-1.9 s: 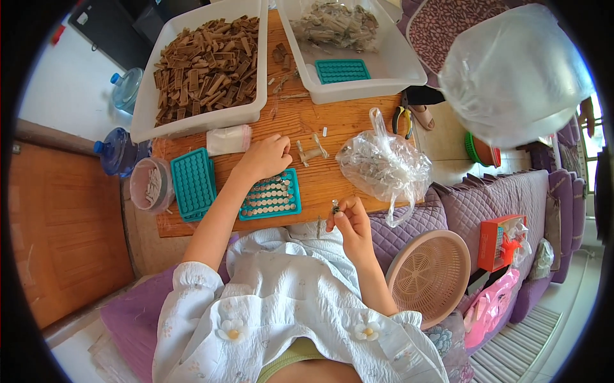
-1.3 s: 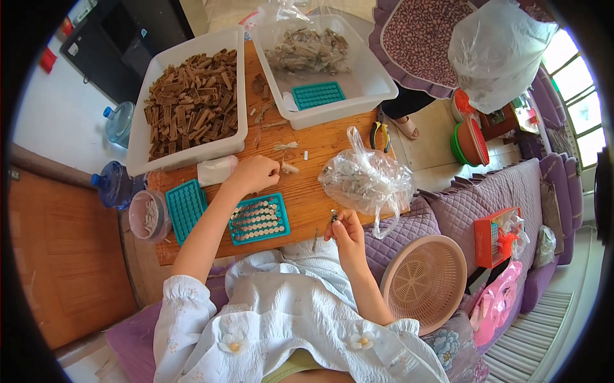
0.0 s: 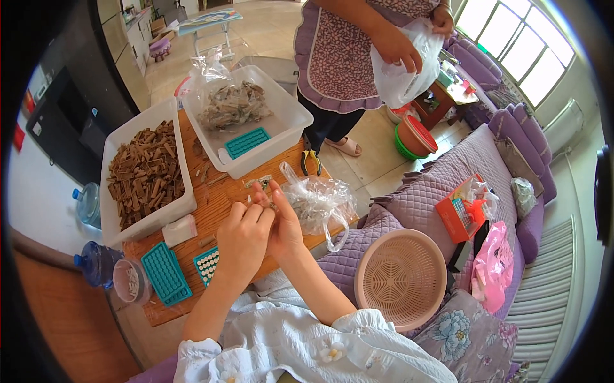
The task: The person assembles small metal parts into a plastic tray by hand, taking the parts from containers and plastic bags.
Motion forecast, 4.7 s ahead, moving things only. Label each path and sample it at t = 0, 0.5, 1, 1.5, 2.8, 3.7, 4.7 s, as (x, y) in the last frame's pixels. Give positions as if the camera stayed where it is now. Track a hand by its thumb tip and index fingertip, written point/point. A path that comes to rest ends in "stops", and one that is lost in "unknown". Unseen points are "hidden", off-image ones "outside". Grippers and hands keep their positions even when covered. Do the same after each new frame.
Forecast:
clear plastic bag of small wired parts: (318, 203) (318, 203) (318, 203) (318, 203) (318, 203) (314, 204) (296, 204)
bunch of small wired scraps: (259, 185) (290, 183) (438, 102) (439, 37) hidden hidden hidden
brown plastic half shell with metal contacts: hidden hidden (252, 253) (261, 258) (261, 268) hidden (252, 214)
left hand: (266, 221)/(268, 215) (290, 224)/(282, 203) (250, 250)/(252, 229) (265, 264)/(264, 249) (264, 256)/(263, 251) (311, 204)/(299, 194) (267, 201)/(257, 188)
right hand: (278, 192)/(273, 182) (304, 174)/(300, 185) (452, 102)/(445, 91) (472, 38)/(458, 30) (473, 51)/(473, 44) (362, 174)/(356, 169) (332, 193)/(331, 173)

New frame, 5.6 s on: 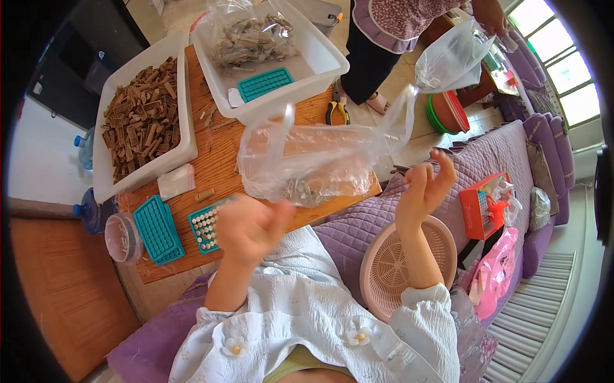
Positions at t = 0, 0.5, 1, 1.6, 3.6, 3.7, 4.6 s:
clear plastic bag of small wired parts: (309, 165) (321, 187) (317, 189) (308, 189) (310, 179) stops
small green circuit board with wires: hidden hidden hidden (295, 187) (317, 164) (319, 163) (309, 166)
left hand: (278, 191)/(260, 193) (301, 192)/(302, 188) (261, 201)/(267, 176) (281, 202)/(283, 192) (314, 174)/(311, 162) (313, 174)/(311, 164) (311, 175)/(307, 165)
right hand: (415, 162)/(415, 158) (337, 179)/(338, 173) (374, 225)/(361, 185) (318, 195)/(312, 184) (325, 157)/(323, 164) (326, 156)/(324, 164) (316, 160)/(315, 169)

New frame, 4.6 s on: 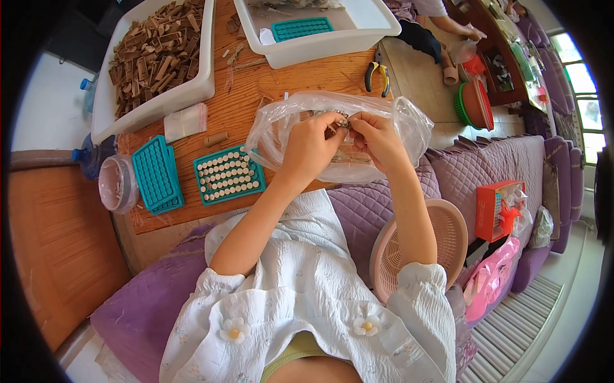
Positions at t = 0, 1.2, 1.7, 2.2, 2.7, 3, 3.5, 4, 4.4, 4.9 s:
clear plastic bag of small wired parts: (340, 139) (340, 139) (340, 139) (340, 139) (340, 139) (340, 139) (336, 131) (351, 122) (347, 126) (348, 130)
small green circuit board with wires: (343, 122) (344, 126) (342, 128) (340, 131) (330, 145) (333, 142) (332, 125) (329, 102) (343, 105) (342, 103)
left hand: (344, 133)/(341, 121) (336, 129)/(333, 126) (339, 132)/(338, 125) (336, 139)/(339, 133) (325, 144)/(327, 140) (331, 150)/(333, 142) (303, 125)/(293, 115) (322, 91)/(327, 103) (336, 95)/(340, 102) (339, 96)/(339, 93)
right hand: (352, 117)/(348, 127) (353, 120)/(346, 129) (346, 122)/(345, 135) (339, 135)/(344, 142) (335, 143)/(327, 146) (334, 145)/(328, 144) (373, 119)/(373, 124) (372, 113)/(373, 99) (375, 105)/(369, 95) (357, 110)/(353, 103)

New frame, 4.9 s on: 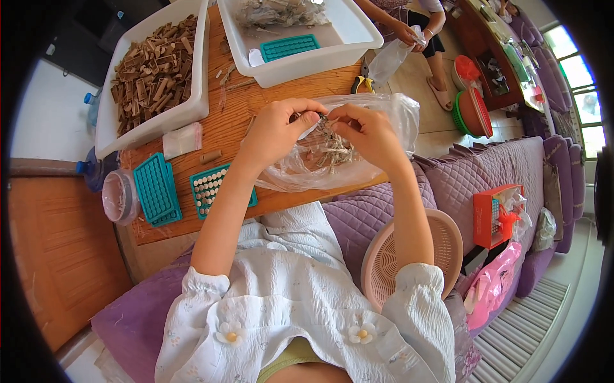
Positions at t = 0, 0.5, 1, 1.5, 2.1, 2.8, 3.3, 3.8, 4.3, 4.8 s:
brown plastic half shell with metal contacts: hidden hidden (283, 132) (294, 138) (298, 130) (289, 123) (277, 127) (286, 164) (299, 176) (294, 175)
small green circuit board with wires: (323, 120) (322, 123) (322, 125) (331, 117) (311, 130) (304, 137) hidden hidden hidden hidden
left hand: (318, 114)/(320, 111) (318, 156)/(312, 148) (312, 132)/(311, 122) (320, 138)/(312, 123) (311, 142)/(301, 115) (291, 121)/(291, 107) (268, 121)/(270, 109) (288, 166)/(288, 149) (301, 184)/(300, 165) (296, 182)/(299, 167)
right hand: (338, 126)/(335, 119) (359, 129)/(357, 129) (336, 124)/(335, 116) (344, 117)/(341, 111) (317, 137)/(320, 135) (309, 140)/(310, 124) (298, 140)/(294, 125) (439, 75)/(440, 68) (383, 71)/(383, 48) (301, 152)/(303, 150)

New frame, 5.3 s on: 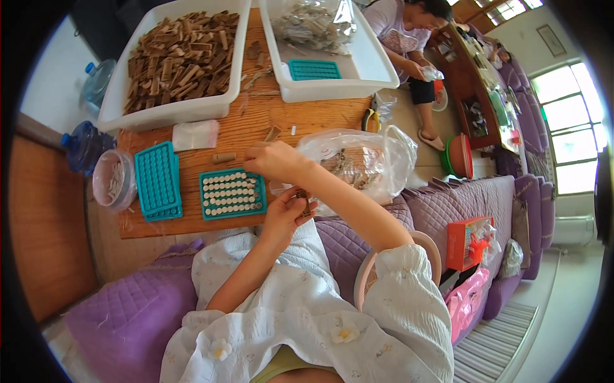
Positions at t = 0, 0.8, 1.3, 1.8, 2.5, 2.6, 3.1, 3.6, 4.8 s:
right hand: (258, 169)/(254, 167) (316, 198)/(315, 191) (316, 171)/(310, 158) (261, 176)/(259, 172) (321, 189)/(319, 180) (318, 191)/(316, 184) (300, 184)/(297, 176) (255, 188)/(255, 173) (318, 186)/(316, 175)

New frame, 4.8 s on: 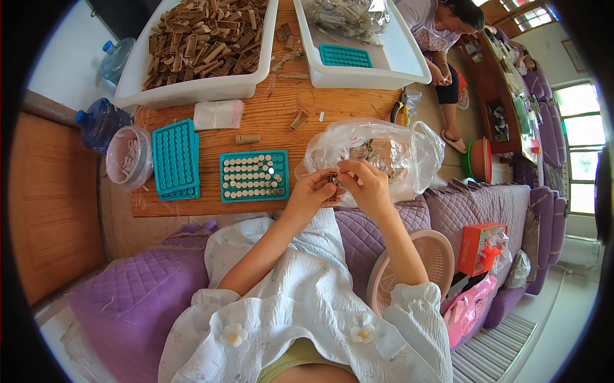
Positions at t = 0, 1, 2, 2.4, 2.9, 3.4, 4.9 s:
brown plastic half shell with metal contacts: (333, 186) (344, 186) (340, 181) (339, 176) (331, 173) (340, 176) (350, 163)
brown plastic half shell: (298, 121) (298, 121) (298, 121) (298, 121) (298, 121) (298, 121) (359, 166)
left hand: (334, 184)/(337, 173) (348, 191)/(353, 182) (335, 169)/(346, 166) (333, 166)/(342, 162) (324, 165)/(333, 156) (331, 168)/(338, 161) (352, 173)/(354, 152)
right hand: (343, 177)/(343, 166) (348, 183)/(336, 175) (340, 167)/(331, 162) (345, 164)/(334, 159) (505, 212)/(510, 218) (383, 151)/(377, 142) (356, 178)/(363, 162)

